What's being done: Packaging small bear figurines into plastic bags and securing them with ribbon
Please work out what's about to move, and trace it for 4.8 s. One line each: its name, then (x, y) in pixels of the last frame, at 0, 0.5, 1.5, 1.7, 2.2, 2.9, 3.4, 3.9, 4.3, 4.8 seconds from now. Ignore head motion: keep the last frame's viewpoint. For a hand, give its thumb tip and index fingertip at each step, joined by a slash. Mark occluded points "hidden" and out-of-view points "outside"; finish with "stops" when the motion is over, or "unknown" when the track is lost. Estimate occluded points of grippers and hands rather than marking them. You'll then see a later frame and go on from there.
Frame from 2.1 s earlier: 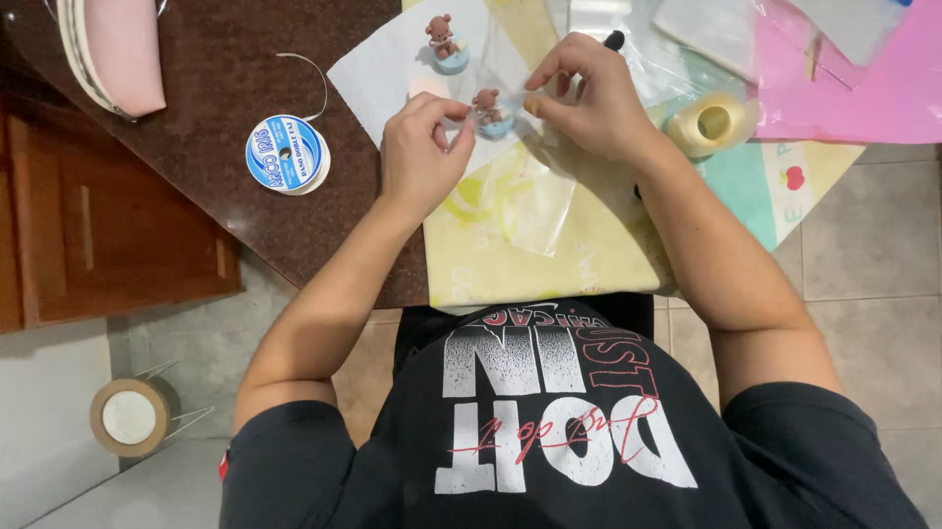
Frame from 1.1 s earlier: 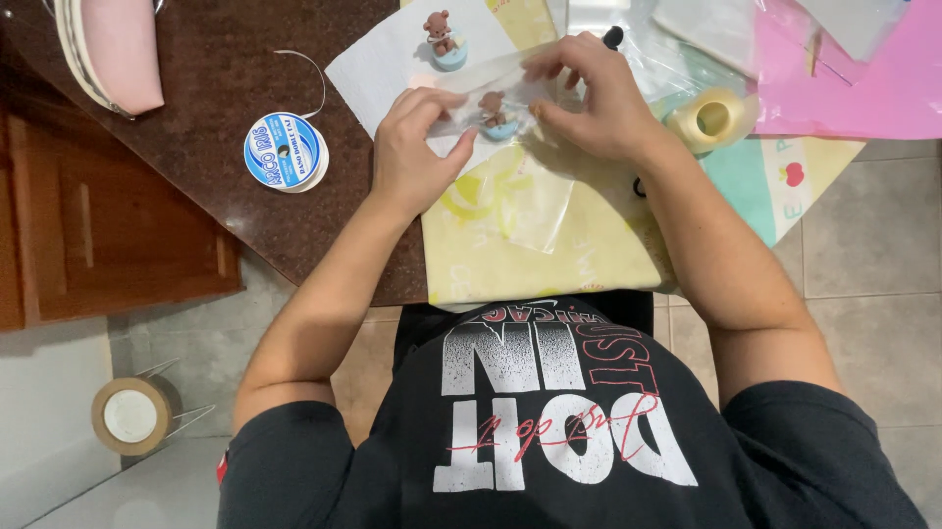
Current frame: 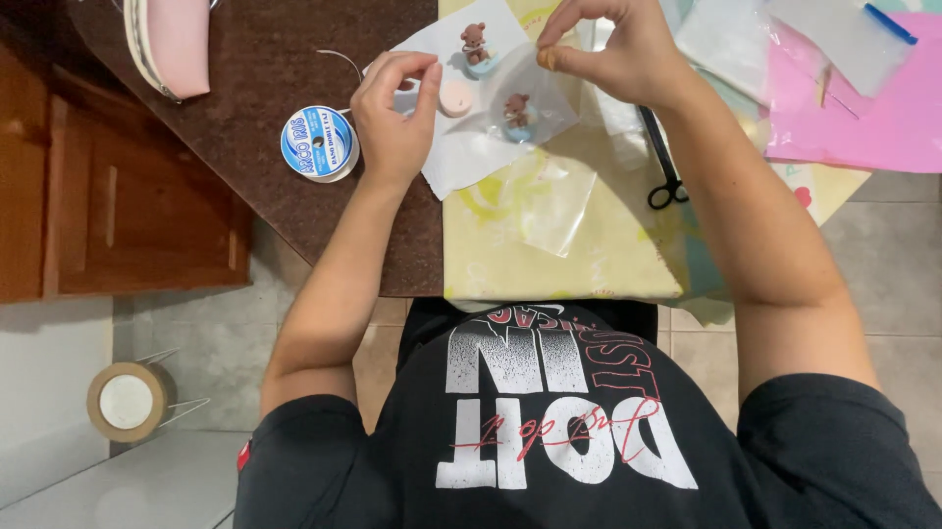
small clear plastic bag: (556, 207) (556, 207) (558, 232) (561, 231) (586, 233) (561, 232) (563, 243) (572, 269) (574, 258) (578, 251)
left hand: (432, 66)/(436, 66) (463, 121)/(455, 113) (538, 223)/(526, 198) (546, 198)/(552, 196) (564, 233)/(553, 199) (521, 192)/(498, 180) (520, 211)/(507, 200) (582, 265)/(591, 230) (561, 241)/(552, 229) (567, 220)/(574, 220)

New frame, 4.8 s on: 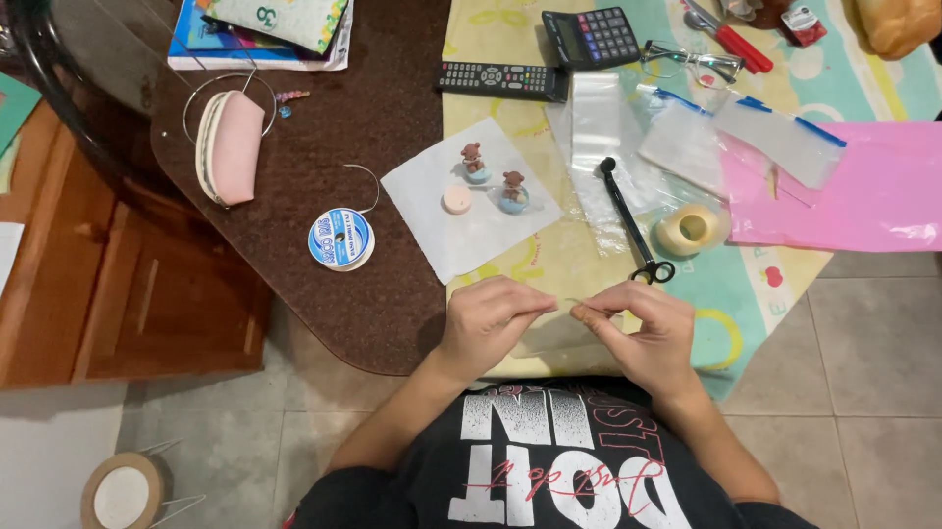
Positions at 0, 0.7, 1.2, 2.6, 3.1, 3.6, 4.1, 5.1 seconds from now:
black wick trimmer scissors: (629, 219) (629, 219) (629, 219) (626, 221) (621, 226) (646, 230) (638, 235) (596, 211)
small clear plastic bag: (565, 329) (568, 329) (568, 367) (526, 310) (535, 304) (516, 291) (521, 285) (525, 283)
left hand: (552, 301)/(556, 301) (540, 316)/(544, 311) (531, 374)/(517, 370) (541, 274)/(524, 273) (561, 266)/(548, 266) (552, 247)/(539, 251) (553, 244)/(541, 247) (552, 242)/(544, 241)
right hand: (574, 307)/(585, 302) (587, 305)/(590, 279) (577, 334)/(578, 336) (646, 284)/(671, 264) (639, 272)/(656, 271) (685, 269)/(680, 259) (657, 285)/(667, 269) (633, 150)/(620, 156)

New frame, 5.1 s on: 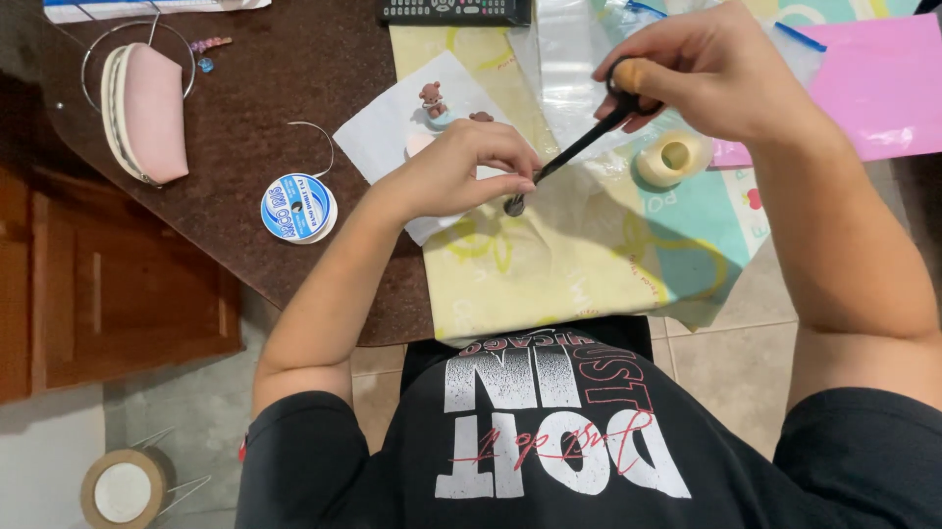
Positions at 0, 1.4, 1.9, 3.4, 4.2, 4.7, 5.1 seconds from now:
black wick trimmer scissors: (577, 148) (524, 200) (548, 193) (556, 206) (596, 143) (588, 147) (581, 152)
small clear plastic bag: (508, 235) (518, 236) (535, 232) (527, 242) (538, 262) (538, 264) (528, 273)
left hand: (533, 187)/(523, 187) (529, 187)/(522, 181) (534, 224)/(526, 170) (536, 188)/(548, 175) (526, 207)/(525, 211) (526, 217)/(516, 216) (526, 232)/(514, 231)
right hand: (615, 73)/(600, 81) (536, 124)/(534, 114) (558, 110)/(556, 107) (555, 128)/(550, 133) (640, 51)/(633, 48) (659, 182)/(668, 169) (578, 216)/(575, 189)

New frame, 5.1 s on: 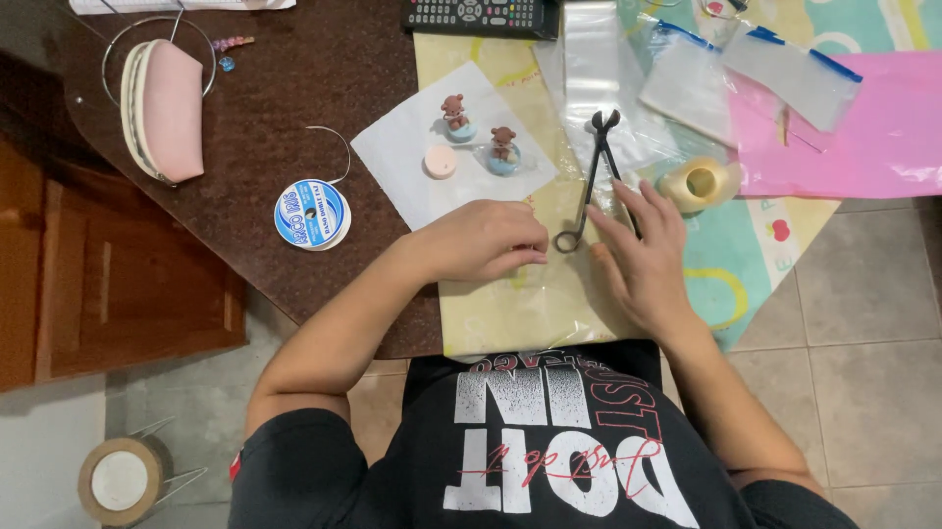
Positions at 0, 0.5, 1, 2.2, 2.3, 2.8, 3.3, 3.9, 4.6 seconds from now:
black wick trimmer scissors: (603, 173) (618, 186) stops
brown bear figurine on blue base: (458, 119) (458, 119) (455, 115) (601, 191) (604, 198) (620, 171) (616, 163) (619, 199) (669, 201)
small clear plastic bag: (545, 298) (539, 303) (531, 290) (547, 269) (550, 274) (565, 277) (567, 293) (558, 324) (564, 298)
left hand: (545, 257)/(532, 254) (542, 257)/(529, 256) (540, 248)/(526, 246) (565, 226)/(534, 215) (574, 225)/(534, 221) (591, 200)/(559, 220) (626, 226)/(604, 235) (606, 259)/(576, 237) (601, 242)/(568, 236)
right hand: (598, 241)/(596, 214) (603, 57)/(596, 44) (483, 130)/(461, 108) (597, 227)/(591, 184) (594, 235)/(593, 195) (593, 209)/(604, 175) (585, 200)/(599, 172) (609, 236)/(600, 214) (672, 239)/(640, 224)

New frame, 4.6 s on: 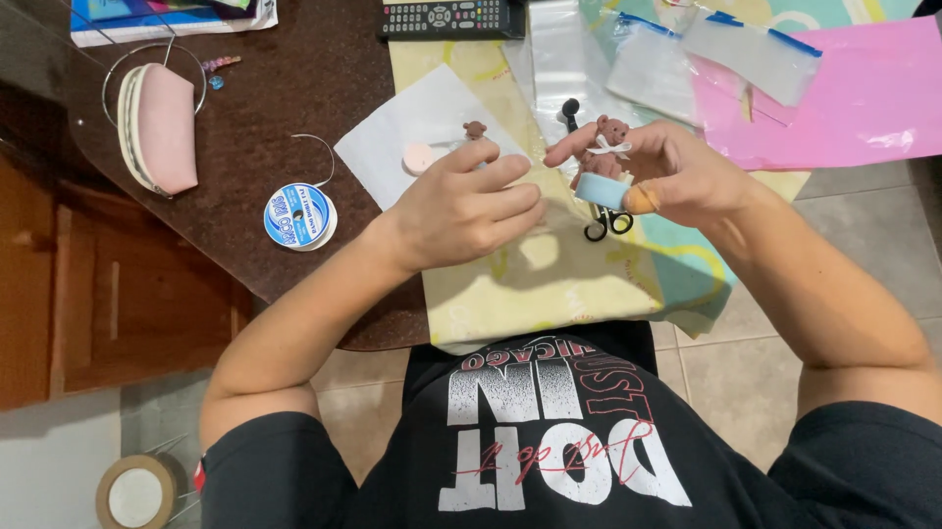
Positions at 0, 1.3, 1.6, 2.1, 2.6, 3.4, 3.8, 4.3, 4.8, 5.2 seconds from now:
brown bear figurine on blue base: (605, 162) (563, 181) (569, 168) (593, 163) (584, 189) (586, 182) (578, 185) (574, 229) (572, 253) (571, 228)
small clear plastic bag: (523, 264) (539, 241) (547, 236) (547, 231) (539, 250) (534, 279) (524, 278) (524, 309) (591, 248) (586, 187)
left hand: (551, 207)/(525, 207) (531, 216)/(532, 177) (534, 213)/(541, 166) (553, 202)/(559, 188) (561, 195)/(562, 193) (564, 221)/(571, 218) (543, 195)/(519, 218) (566, 245)/(547, 228) (552, 230)/(539, 237) (541, 201)/(527, 195)
right hand: (624, 205)/(598, 196) (550, 228)/(559, 191) (557, 205)/(573, 170) (565, 208)/(602, 179) (566, 227)/(569, 181) (575, 215)/(579, 195) (561, 222)/(577, 202) (562, 274)/(567, 240) (596, 296)/(547, 252) (609, 245)/(548, 242)

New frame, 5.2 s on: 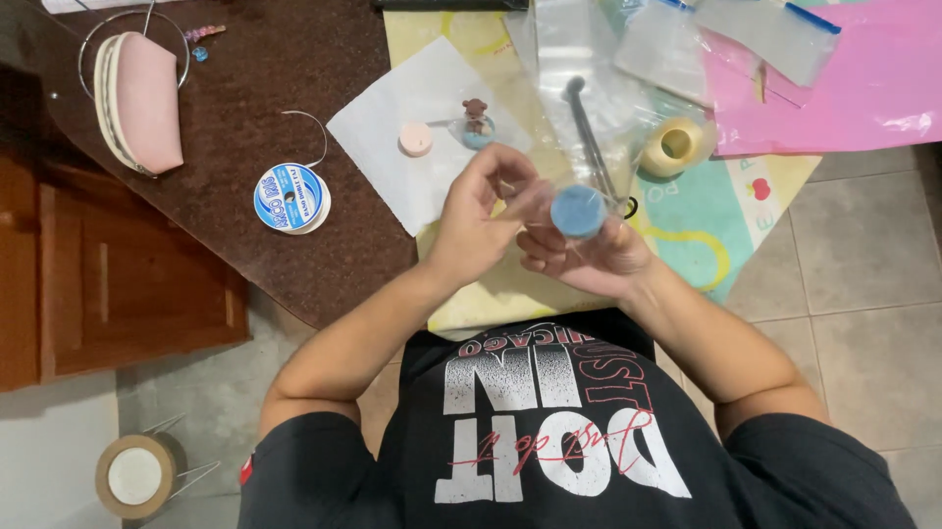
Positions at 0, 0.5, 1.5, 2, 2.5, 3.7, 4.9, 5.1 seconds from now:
brown bear figurine on blue base: (578, 215) (569, 179) (490, 180) stops
small clear plastic bag: (592, 169) (620, 151) (593, 140) (602, 176) (613, 283) (584, 360) (502, 270) (491, 269)
left hand: (544, 183)/(530, 177) (558, 212)/(542, 174) (437, 182)/(435, 171) (535, 223)/(550, 208) (572, 225)/(573, 229) (536, 336)/(532, 357) (474, 286)/(489, 286) (465, 281)/(466, 284)
right hand: (614, 231)/(550, 226) (587, 192)/(558, 183) (594, 182)/(592, 127) (633, 163)/(625, 153) (645, 195)/(583, 159) (612, 321)/(609, 336) (546, 185)/(521, 173) (533, 194)/(485, 149)

